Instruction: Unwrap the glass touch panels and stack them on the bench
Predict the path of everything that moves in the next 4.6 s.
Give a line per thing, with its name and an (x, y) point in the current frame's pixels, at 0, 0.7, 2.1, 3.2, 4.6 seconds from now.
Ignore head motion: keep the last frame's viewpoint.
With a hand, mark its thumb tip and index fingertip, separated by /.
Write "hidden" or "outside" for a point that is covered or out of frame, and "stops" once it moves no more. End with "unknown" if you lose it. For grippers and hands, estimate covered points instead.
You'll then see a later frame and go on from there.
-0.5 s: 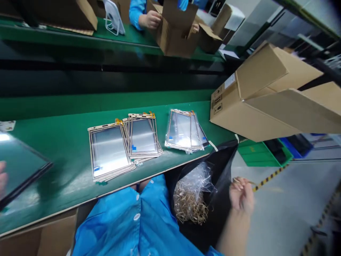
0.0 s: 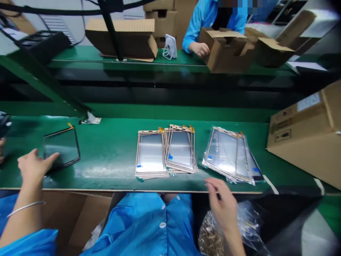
black-framed glass touch panel: (151, 152) (147, 153) (154, 192) (145, 189) (165, 148)
left hand: (66, 146)/(62, 138) (137, 155)/(132, 159) (152, 188)/(159, 186) (146, 174)/(151, 177) (156, 150)/(162, 140)
right hand: (213, 187)/(209, 183) (168, 168)/(166, 160) (186, 166)/(181, 168) (280, 209)/(291, 213) unknown

